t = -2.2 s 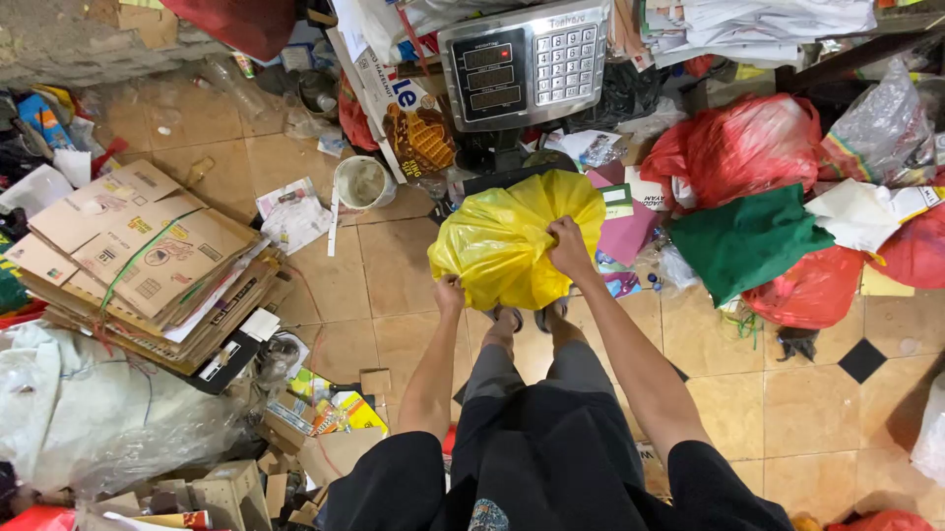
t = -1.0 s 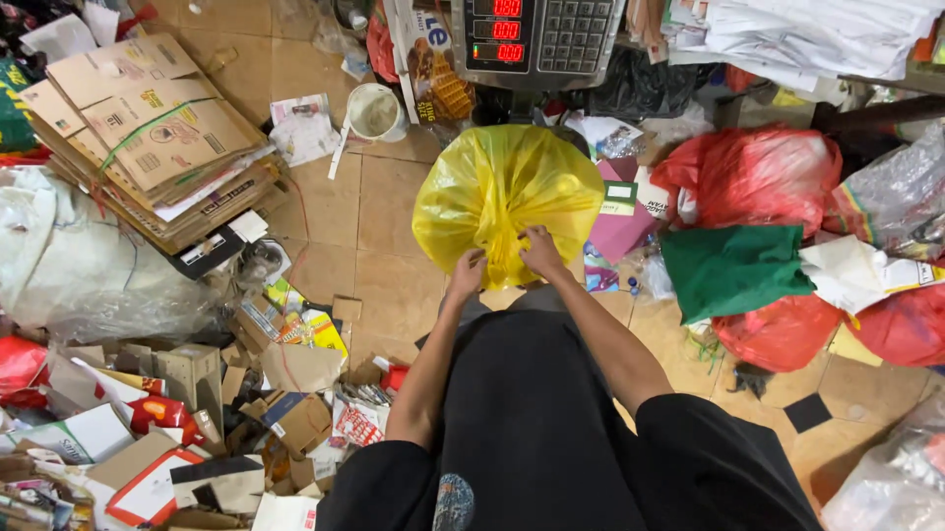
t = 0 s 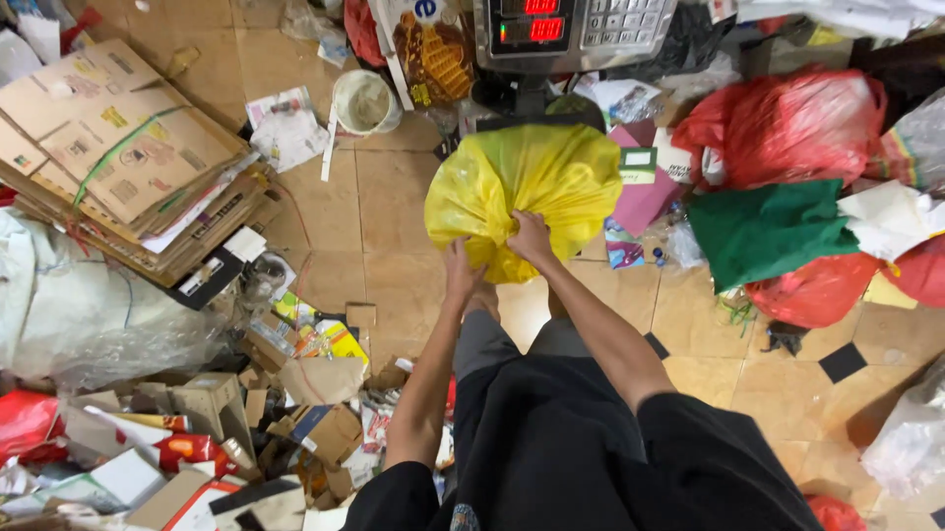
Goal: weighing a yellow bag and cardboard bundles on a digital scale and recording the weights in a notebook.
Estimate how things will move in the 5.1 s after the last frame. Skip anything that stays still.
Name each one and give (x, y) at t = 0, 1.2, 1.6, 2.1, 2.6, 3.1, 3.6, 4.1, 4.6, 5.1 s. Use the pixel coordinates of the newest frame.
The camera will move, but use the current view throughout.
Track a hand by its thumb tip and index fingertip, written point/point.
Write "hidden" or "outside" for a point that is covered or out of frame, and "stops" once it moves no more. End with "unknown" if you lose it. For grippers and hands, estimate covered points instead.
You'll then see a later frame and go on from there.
yellow plastic bag: (523, 195) (521, 189) (522, 187) (537, 196) (546, 195) stops
left hand: (488, 264)/(468, 234) (528, 229)/(502, 202) (526, 233)/(505, 211) (554, 218)/(528, 181) (534, 175)/(507, 137) (520, 106)/(496, 58) (526, 124)/(504, 73) (517, 123)/(506, 62) stops
right hand: (512, 238)/(511, 211) (543, 207)/(530, 180) (555, 215)/(542, 184) (580, 209)/(598, 157) (591, 167)/(625, 100) (616, 79)/outside (618, 82)/outside (612, 100)/(657, 15) (598, 111)/(636, 27) (598, 122)/(633, 50)

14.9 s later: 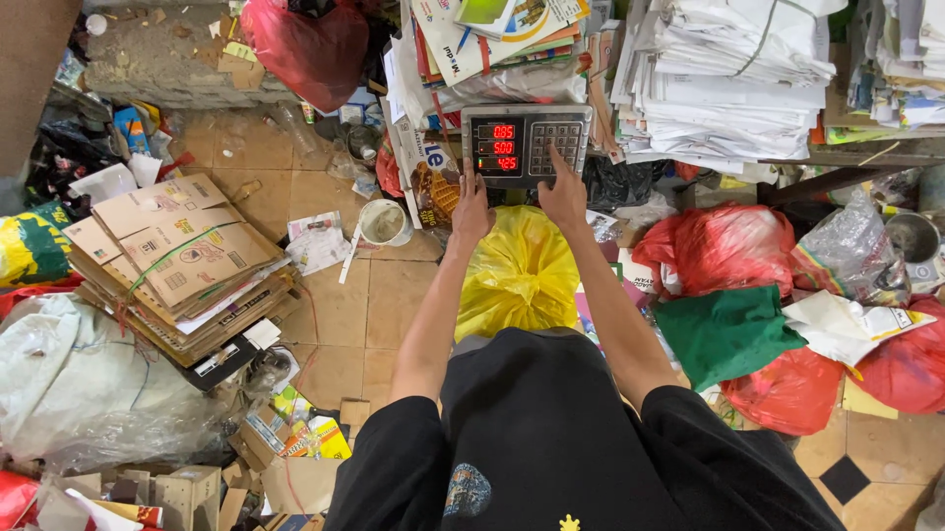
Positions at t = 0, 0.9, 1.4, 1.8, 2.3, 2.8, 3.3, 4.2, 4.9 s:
green-covered notebook: (484, 13) (484, 13) (484, 13) outside outside (477, 131) (459, 191) (536, 231) (585, 250)
blue pencil: (462, 40) (462, 40) (462, 40) hidden hidden hidden (460, 219) (537, 258) (666, 300)
left hand: (489, 211)/(477, 172) (488, 209)/(476, 171) (484, 173)/(480, 152) (467, 1)/outside (496, 7)/(492, 8) (469, 172)/(476, 148) (415, 205)/(456, 199) (547, 245)/(509, 197) (552, 281)/(559, 259)
right hand: (543, 182)/(552, 139) (543, 173)/(545, 135) (513, 187)/(514, 148) (497, 68)/(517, 36) (525, 46)/(532, 30) (483, 212)/(497, 191) (466, 266)/(480, 250) (548, 291)/(556, 262) (657, 307)/(678, 284)

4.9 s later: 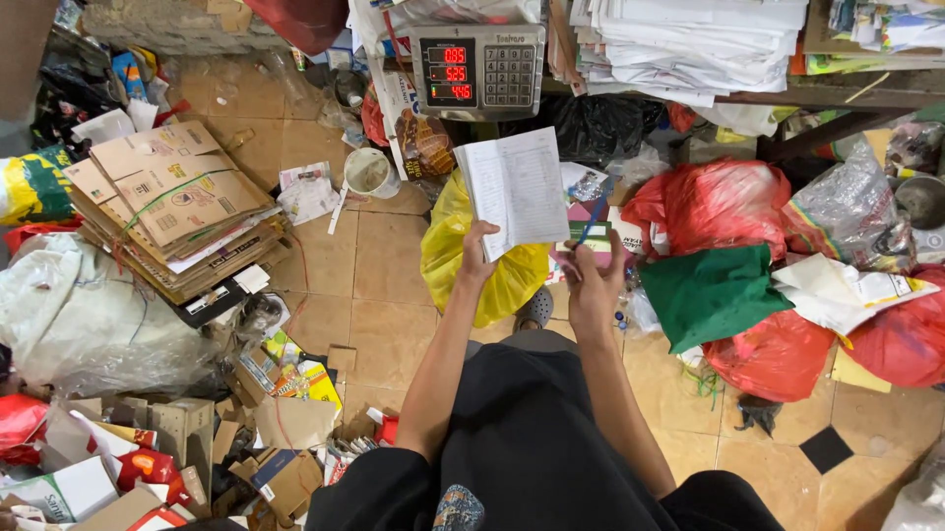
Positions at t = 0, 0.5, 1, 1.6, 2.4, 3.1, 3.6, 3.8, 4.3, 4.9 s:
green-covered notebook: (514, 192) (477, 212) (393, 219) (351, 243) (365, 248) (488, 288) (487, 276) (487, 264) (484, 255) (459, 252)
blue pencil: (582, 240) (505, 252) (456, 282) (383, 287) (399, 300) (524, 326) (542, 338) (555, 352) (533, 353) (498, 354)
left hand: (493, 226)/(504, 206) (444, 245)/(464, 228) (366, 250)/(383, 213) (379, 252)/(387, 237) (384, 297)/(369, 232) (492, 336)/(489, 279) (503, 337)/(484, 290) (492, 335)/(479, 280) (481, 331)/(475, 269) (461, 329)/(459, 267)
right hand: (579, 250)/(608, 229) (523, 217)/(524, 210) (450, 228)/(470, 234) (377, 248)/(397, 256) (406, 263)/(427, 270) (533, 278)/(534, 267) (503, 306)/(511, 297) (503, 317)/(513, 310) (480, 315)/(504, 326) (458, 306)/(482, 327)

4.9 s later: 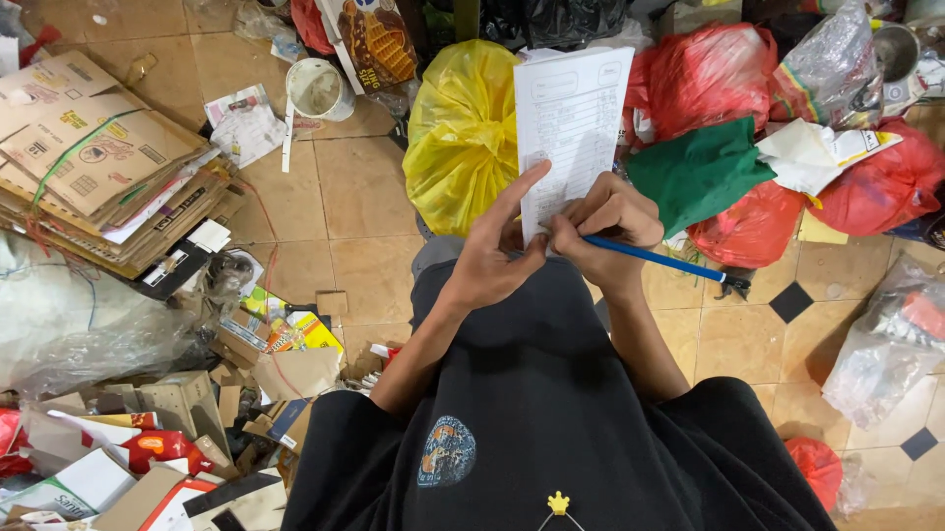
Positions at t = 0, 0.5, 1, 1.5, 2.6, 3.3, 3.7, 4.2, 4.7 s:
green-covered notebook: (570, 143) (552, 140) (550, 137) (551, 135) (543, 139) (462, 150) (422, 167) (375, 166) (389, 150)
blue pencil: (650, 257) (636, 254) (654, 239) (644, 244) (656, 225) (611, 246) (554, 245) (488, 237) (525, 261)
left hand: (545, 241)/(544, 168) (532, 237)/(528, 165) (529, 236)/(529, 166) (528, 235)/(528, 164) (517, 234)/(515, 160) (504, 222)/(462, 170) (456, 222)/(420, 181) (412, 220)/(368, 174) (430, 224)/(375, 170)
right hand: (550, 214)/(586, 233) (544, 210)/(576, 230) (553, 203)/(584, 222) (552, 200)/(583, 221) (551, 196)/(583, 223) (527, 209)/(555, 217) (479, 214)/(500, 216) (426, 210)/(440, 213) (444, 206)/(472, 227)

